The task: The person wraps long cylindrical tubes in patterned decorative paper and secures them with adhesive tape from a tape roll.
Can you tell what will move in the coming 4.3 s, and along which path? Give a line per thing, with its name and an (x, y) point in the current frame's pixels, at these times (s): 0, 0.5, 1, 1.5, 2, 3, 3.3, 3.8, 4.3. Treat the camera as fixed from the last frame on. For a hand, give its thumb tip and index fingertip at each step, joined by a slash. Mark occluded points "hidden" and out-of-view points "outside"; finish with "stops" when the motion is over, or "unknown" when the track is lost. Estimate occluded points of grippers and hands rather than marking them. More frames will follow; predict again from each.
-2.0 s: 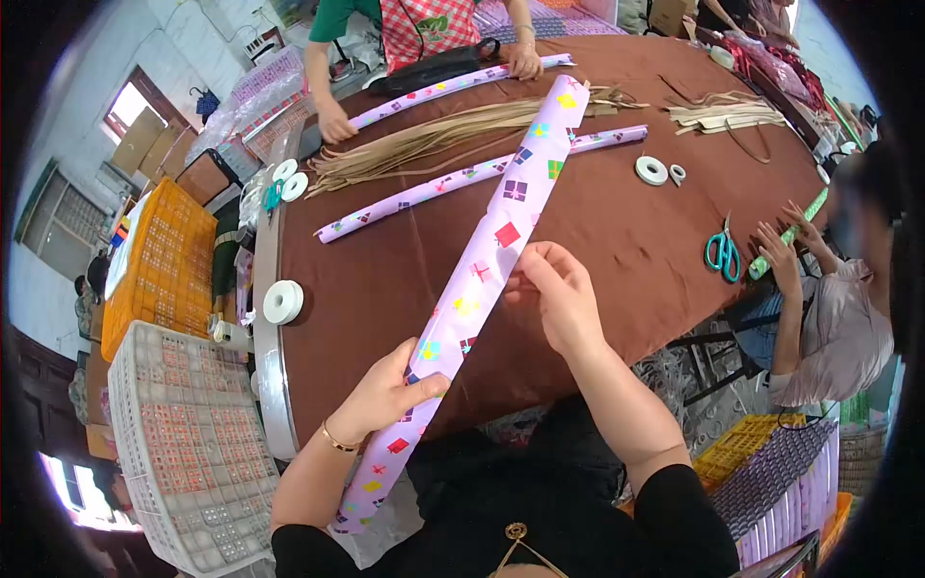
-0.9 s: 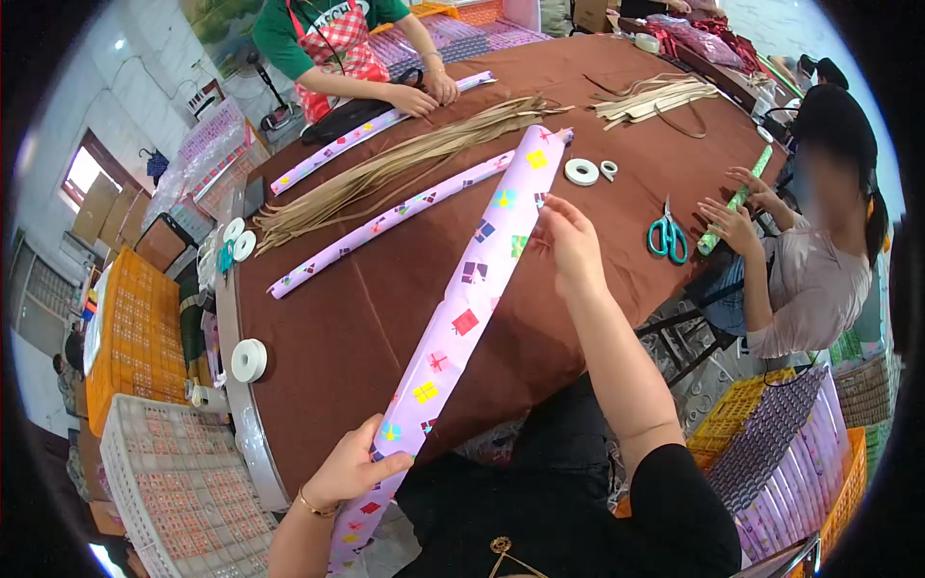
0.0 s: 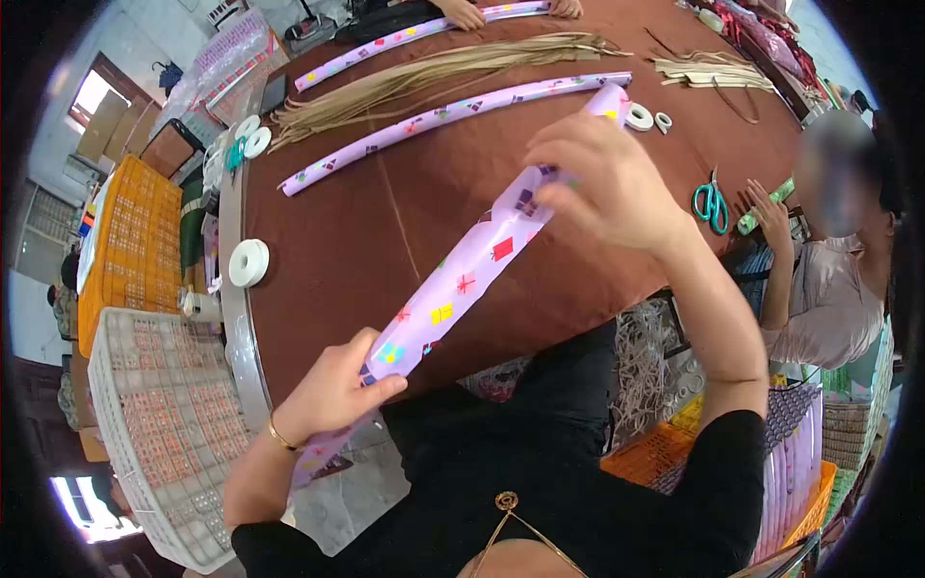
purple gift-patterned wrapping paper roll: (455, 292) (472, 334) (465, 327) (455, 331) (461, 331) (392, 338) (392, 325) (384, 281) (425, 314)
left hand: (404, 382)/(385, 356) (398, 415)/(380, 379) (392, 399)/(379, 362) (388, 377)/(375, 357) (396, 370)/(377, 357) (408, 363)/(380, 347) (311, 367)/(281, 349) (333, 334)/(306, 282) (382, 328)/(374, 322)
right hand: (543, 197)/(541, 156) (568, 316)/(561, 290) (533, 303)/(520, 270) (573, 294)/(561, 276) (523, 316)/(535, 299) (511, 315)/(533, 296) (545, 293)/(566, 276) (535, 235)/(529, 210) (542, 267)/(511, 251)

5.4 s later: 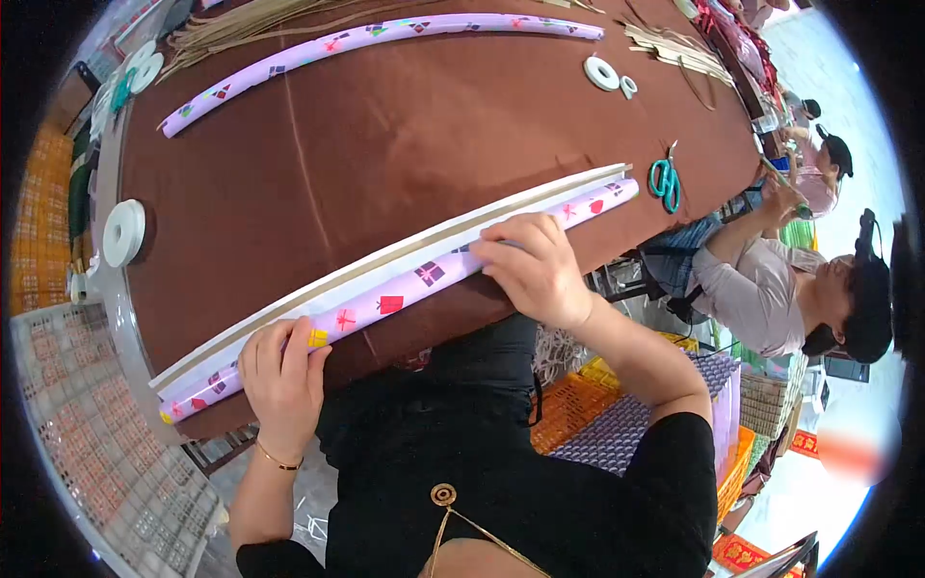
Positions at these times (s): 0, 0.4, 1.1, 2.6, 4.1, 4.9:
purple gift-patterned wrapping paper roll: (393, 295) (347, 314) (323, 332) (389, 304) (433, 278) (363, 314)
left hand: (316, 349)/(302, 320) (329, 349)/(309, 319) (297, 362)/(266, 335) (328, 347)/(312, 316) (322, 347)/(306, 316) (341, 350)/(313, 314)
right hand: (495, 268)/(481, 245) (452, 280)/(435, 254) (444, 284)/(434, 255) (438, 309)/(423, 260) (592, 206)/(603, 167) (565, 205)/(564, 193)

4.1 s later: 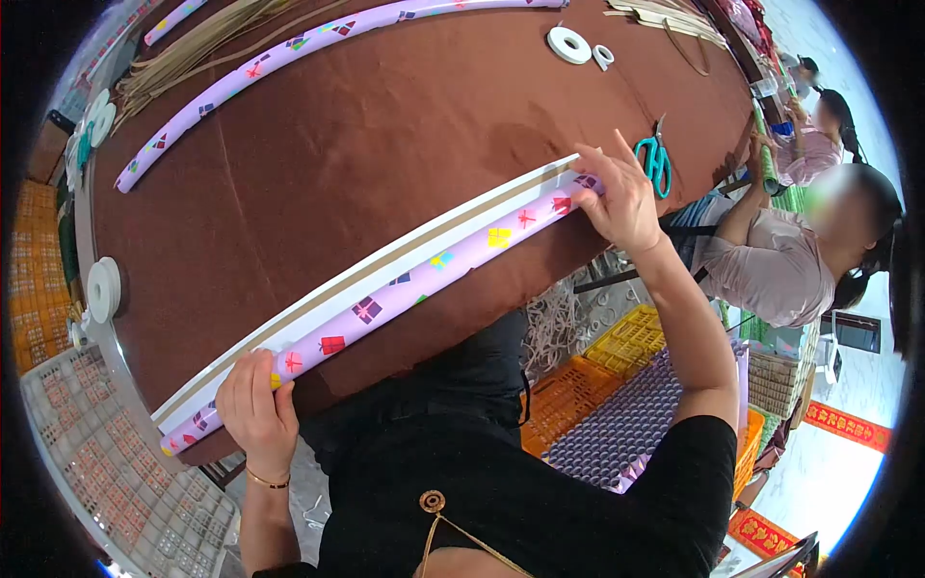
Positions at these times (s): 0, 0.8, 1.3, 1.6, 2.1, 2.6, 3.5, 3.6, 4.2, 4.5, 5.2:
purple gift-patterned wrapping paper roll: (379, 303) (320, 343) (311, 350) (305, 353) (293, 359) (284, 368) (329, 345) (335, 343) (340, 338) (328, 344) (279, 362)
left hand: (284, 379)/(262, 351) (299, 383)/(263, 353) (390, 348)/(337, 301) (312, 379)/(255, 345) (226, 424)/(180, 400) (168, 432)/(149, 423) (258, 399)/(235, 379) (259, 400)/(235, 379) unknown
right hand: (567, 196)/(578, 147) (531, 198)/(530, 184) (543, 194)/(539, 178) (554, 189)/(551, 173) (563, 185)/(557, 168) (561, 185)/(559, 174) (562, 174)/(550, 156) (500, 209)/(489, 179) (448, 288)/(457, 232) (478, 253)/(474, 215) (427, 283)/(422, 255)

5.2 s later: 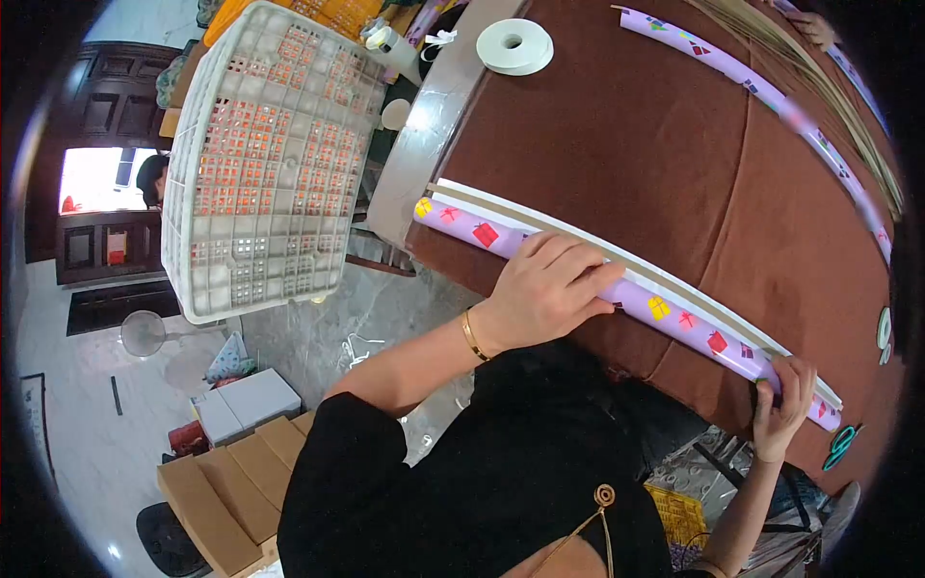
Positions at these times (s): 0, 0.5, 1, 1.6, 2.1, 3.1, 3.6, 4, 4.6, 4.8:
purple gift-patterned wrapping paper roll: (647, 305) (710, 338) (717, 344) (679, 322) (672, 318) (648, 301) stops
left hand: (601, 309)/(618, 271) (577, 294)/(595, 273) (588, 295)/(601, 269) (599, 304)/(621, 284) (601, 305)/(622, 279) (615, 305)/(633, 287) (617, 308)/(638, 282) stops
right hand: (763, 381)/(777, 364) (747, 378)/(768, 358) (747, 384)/(776, 372) (747, 382)/(778, 366) (752, 377)/(775, 358) (744, 370)/(752, 352) (746, 366)/(754, 349) stops

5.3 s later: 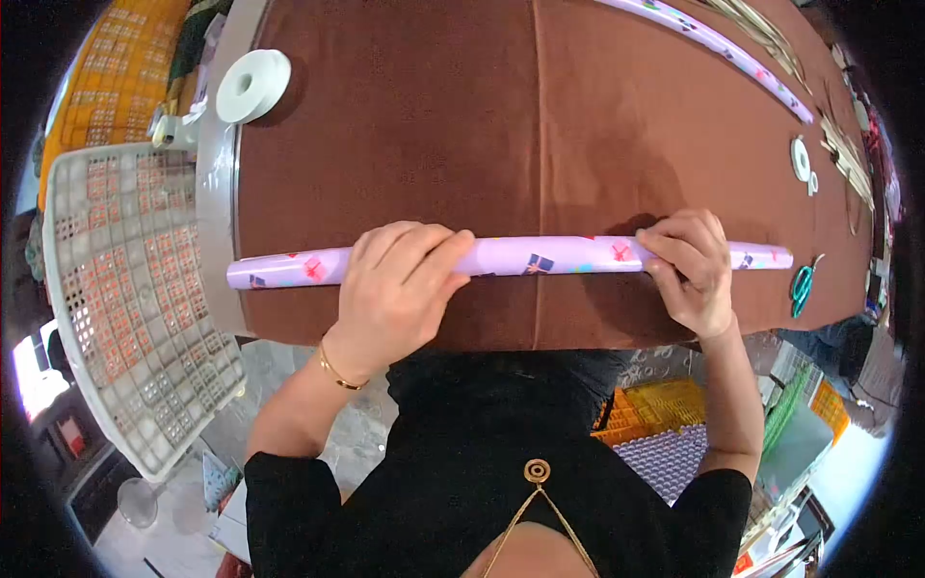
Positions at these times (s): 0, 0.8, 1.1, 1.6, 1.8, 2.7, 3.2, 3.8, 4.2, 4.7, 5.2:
purple gift-patterned wrapping paper roll: (528, 256) (541, 228) (590, 239) (641, 276) (636, 293) (654, 299) (677, 295) (690, 292) (692, 277) (706, 271) (701, 279)
left hand: (457, 275)/(465, 238) (477, 271)/(468, 252) (553, 288)/(540, 263) (620, 297)/(597, 291) (628, 315)/(613, 314) (643, 314)/(626, 321) (621, 349)/(631, 333) (610, 366)/(625, 344) (641, 349)/(639, 342) (623, 364)/(630, 349) (578, 385)/(596, 354)
right hand: (654, 260)/(649, 237) (757, 232)/(753, 211) (625, 244)/(625, 187) (693, 253)/(681, 203) (697, 258)/(685, 218) (719, 257)/(702, 224) (743, 239)/(723, 214) (750, 229)/(730, 208) (759, 202)/(745, 187) (771, 193)/(760, 183) (766, 196)/(757, 185)

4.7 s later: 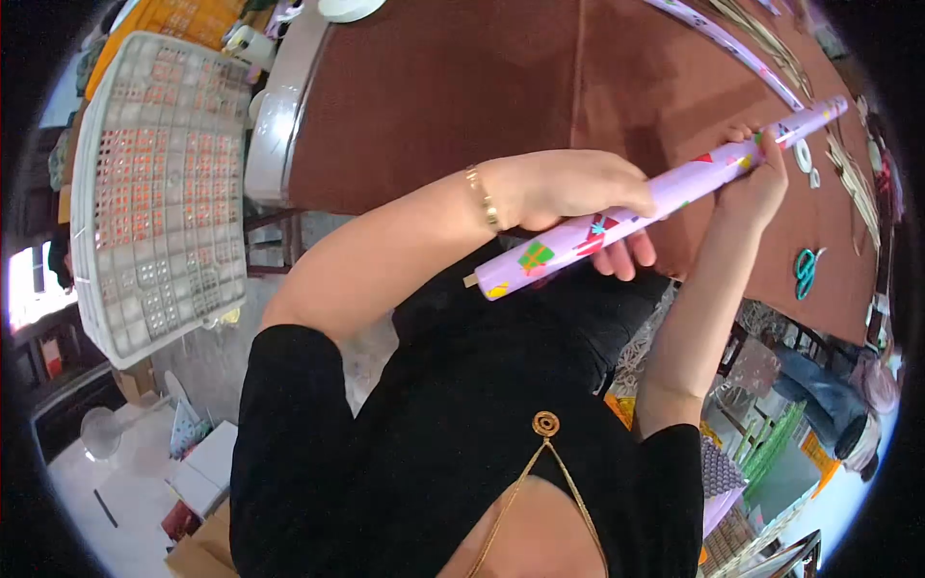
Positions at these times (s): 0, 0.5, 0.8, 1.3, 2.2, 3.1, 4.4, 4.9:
purple gift-patterned wrapping paper roll: (715, 168) (711, 171) (726, 173) (705, 168) (721, 148) (688, 155) (672, 203) (671, 208)
left hand: (655, 206)/(657, 222) (615, 229)/(625, 233) (561, 257)/(586, 243) (571, 246)/(600, 197) (554, 241)/(558, 214) (674, 199)/(663, 192) (625, 243)/(606, 246) unknown
right hand: (764, 128)/(756, 124) (760, 128)/(753, 123) (779, 137)/(775, 135) (764, 129)/(754, 124) (769, 126)/(762, 106) (736, 119)/(724, 93) (801, 107)/(787, 89) (804, 117)/(817, 119)

